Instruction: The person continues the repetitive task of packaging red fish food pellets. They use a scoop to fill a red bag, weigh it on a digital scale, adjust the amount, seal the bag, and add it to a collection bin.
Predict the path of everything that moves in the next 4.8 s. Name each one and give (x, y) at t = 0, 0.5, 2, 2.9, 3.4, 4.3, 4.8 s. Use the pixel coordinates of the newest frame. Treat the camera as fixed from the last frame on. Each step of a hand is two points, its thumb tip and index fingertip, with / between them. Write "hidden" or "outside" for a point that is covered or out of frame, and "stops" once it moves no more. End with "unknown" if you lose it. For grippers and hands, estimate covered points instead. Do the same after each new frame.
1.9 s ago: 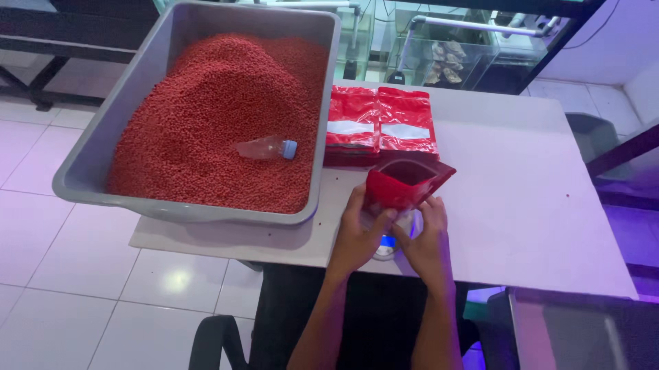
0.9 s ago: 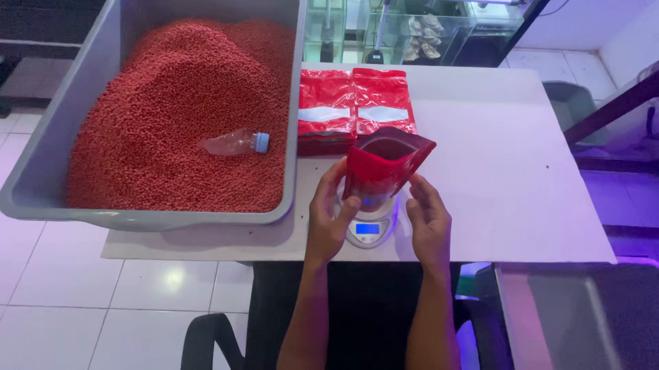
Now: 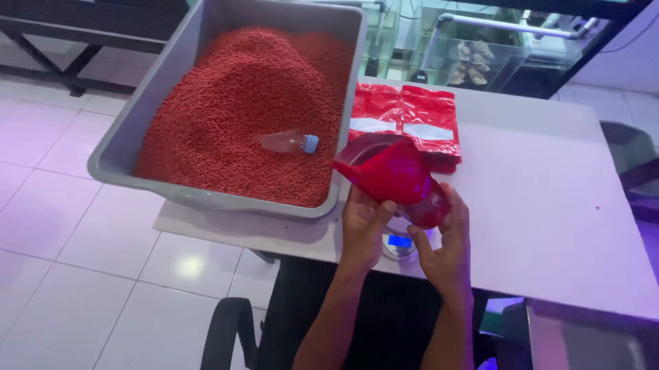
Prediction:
red stand-up pouch: (396, 179) (382, 180) (371, 171) (405, 180) (425, 188) stops
left hand: (397, 202)/(375, 168) (372, 208)/(367, 172) (363, 208)/(360, 171) (391, 200)/(380, 173) (408, 205)/(393, 172) (409, 209)/(393, 173) (411, 209)/(392, 173)
right hand: (409, 226)/(446, 188) (417, 224)/(476, 190) (414, 210)/(471, 168) (406, 224)/(426, 195) (415, 222)/(432, 196) (434, 215)/(445, 195) (438, 215)/(447, 195)

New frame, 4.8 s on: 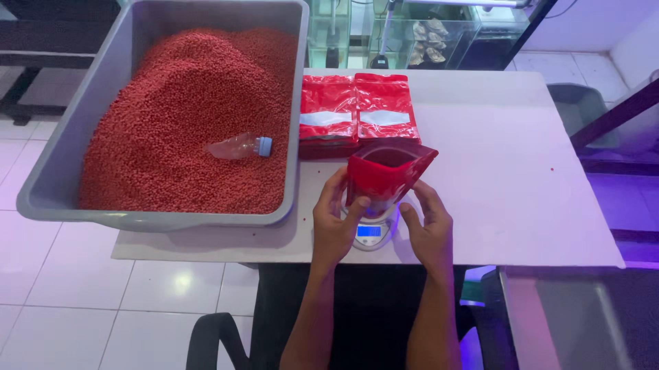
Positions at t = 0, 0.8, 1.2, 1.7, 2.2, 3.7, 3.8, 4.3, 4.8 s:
red stand-up pouch: (383, 178) (388, 183) (385, 188) (385, 193) (388, 192) (380, 192) (380, 190) (381, 178) (388, 184)
left hand: (368, 201)/(347, 166) (380, 187)/(375, 166) (387, 181)/(380, 176) (392, 184)/(390, 179) (380, 181)/(374, 178) (392, 180)/(388, 172) (388, 177)/(384, 162) (364, 162)/(359, 159) (384, 211)/(363, 154)
right hand: (399, 202)/(406, 181) (393, 184)/(406, 162) (391, 181)/(401, 172) (387, 184)/(396, 179) (404, 182)/(412, 179) (390, 181)/(400, 178) (391, 176)/(401, 172) (414, 168)/(414, 164) (384, 202)/(394, 164)

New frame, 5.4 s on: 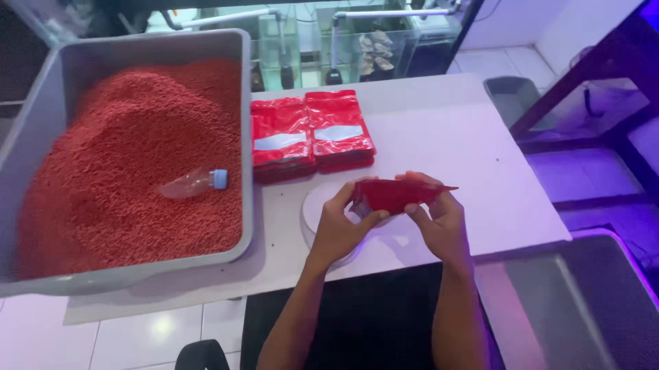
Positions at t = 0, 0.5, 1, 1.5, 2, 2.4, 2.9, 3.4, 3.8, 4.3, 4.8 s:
red stand-up pouch: (396, 195) (520, 237) (619, 331) outside outside outside outside outside outside hidden hidden
left hand: (393, 218)/(376, 185) (506, 254)/(504, 214) (596, 343)/(610, 309) outside outside outside outside (575, 324)/(585, 290) (400, 211)/(400, 192) (328, 210)/(327, 193) (303, 218)/(301, 199)
right hand: (402, 206)/(409, 174) (550, 246)/(558, 231) outside outside outside outside outside (548, 336)/(592, 318) (430, 231)/(435, 214) (337, 160)/(333, 148) (337, 151)/(336, 150)

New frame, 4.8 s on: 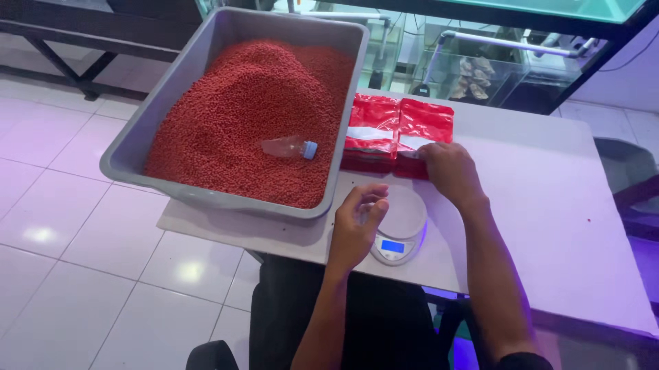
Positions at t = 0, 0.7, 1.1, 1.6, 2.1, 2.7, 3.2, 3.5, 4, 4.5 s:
red stand-up pouch: (425, 128) (427, 199) (379, 169) (359, 197) (368, 203) (371, 221) (395, 211) (393, 189) (420, 191) (421, 210)
left hand: (386, 200)/(386, 185) (362, 211)/(361, 193) (367, 231)/(361, 231) (403, 252)/(386, 250) (401, 251)/(386, 251) (390, 253)/(381, 233) (408, 244)/(394, 218) (426, 243)/(430, 211) (391, 207)/(364, 170) (371, 197)/(365, 183)
right hand: (422, 156)/(420, 156) (511, 188)/(488, 192) (439, 201)/(448, 194) (378, 258)/(386, 234) (400, 249)/(396, 236) (399, 248)/(395, 249) (432, 228)/(431, 249) (441, 254)/(426, 239) (453, 278)/(447, 225) (458, 288)/(440, 253)

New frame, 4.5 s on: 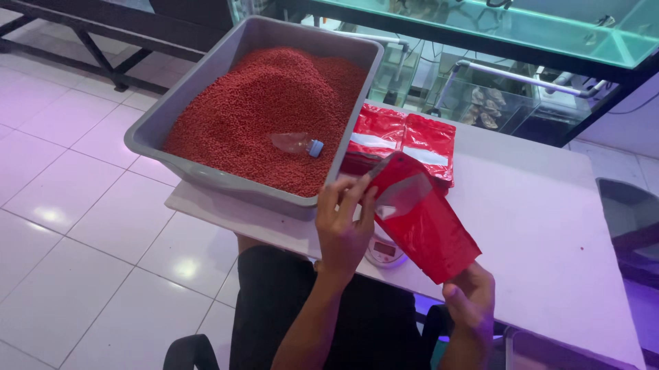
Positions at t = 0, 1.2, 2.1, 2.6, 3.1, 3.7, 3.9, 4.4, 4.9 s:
red stand-up pouch: (420, 217) (298, 133) (238, 79) (226, 82) (224, 83) (241, 89) (246, 93) (233, 86) (229, 83)
clear bottle scoop with blue cap: (298, 145) hidden (281, 132) (286, 96) (275, 130) (302, 35) (270, 38) (286, 32) (281, 122)
left hand: (372, 190)/(368, 175) (307, 168)/(293, 107) (265, 112)/(203, 51) (253, 114)/(194, 59) (252, 116)/(195, 62) (258, 117)/(214, 73) (263, 120)/(219, 75) (252, 111)/(209, 73) (249, 115)/(203, 71)
right hand: (447, 285)/(433, 254) (337, 164)/(333, 144) (299, 145)/(287, 118) (306, 111)/(303, 90) (290, 142)/(274, 134) (327, 55)/(313, 23) (308, 62)/(286, 27) (319, 50)/(295, 24) (296, 137)/(287, 126)

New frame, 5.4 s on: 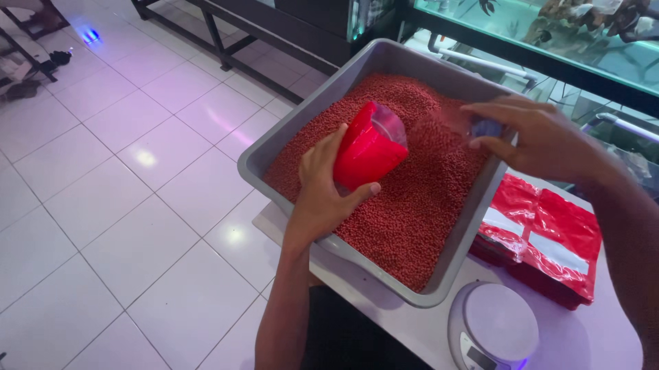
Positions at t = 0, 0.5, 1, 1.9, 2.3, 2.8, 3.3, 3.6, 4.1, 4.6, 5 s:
red stand-up pouch: (369, 147) (375, 151) (372, 149) (376, 151) stops
clear bottle scoop with blue cap: (463, 122) (425, 106) (424, 178) (460, 105) (440, 93) (401, 188) (439, 164) (472, 112) (447, 92) (418, 216) (430, 199)
right hand: (475, 143)/(463, 107) (456, 124)/(455, 91) (453, 174)/(441, 180) (484, 126)/(473, 87) (467, 99)/(468, 77) (404, 198)/(408, 195) (450, 175)/(439, 150) (480, 134)/(473, 98) (479, 104)/(472, 72) (426, 234)/(425, 221) (448, 207)/(429, 191)

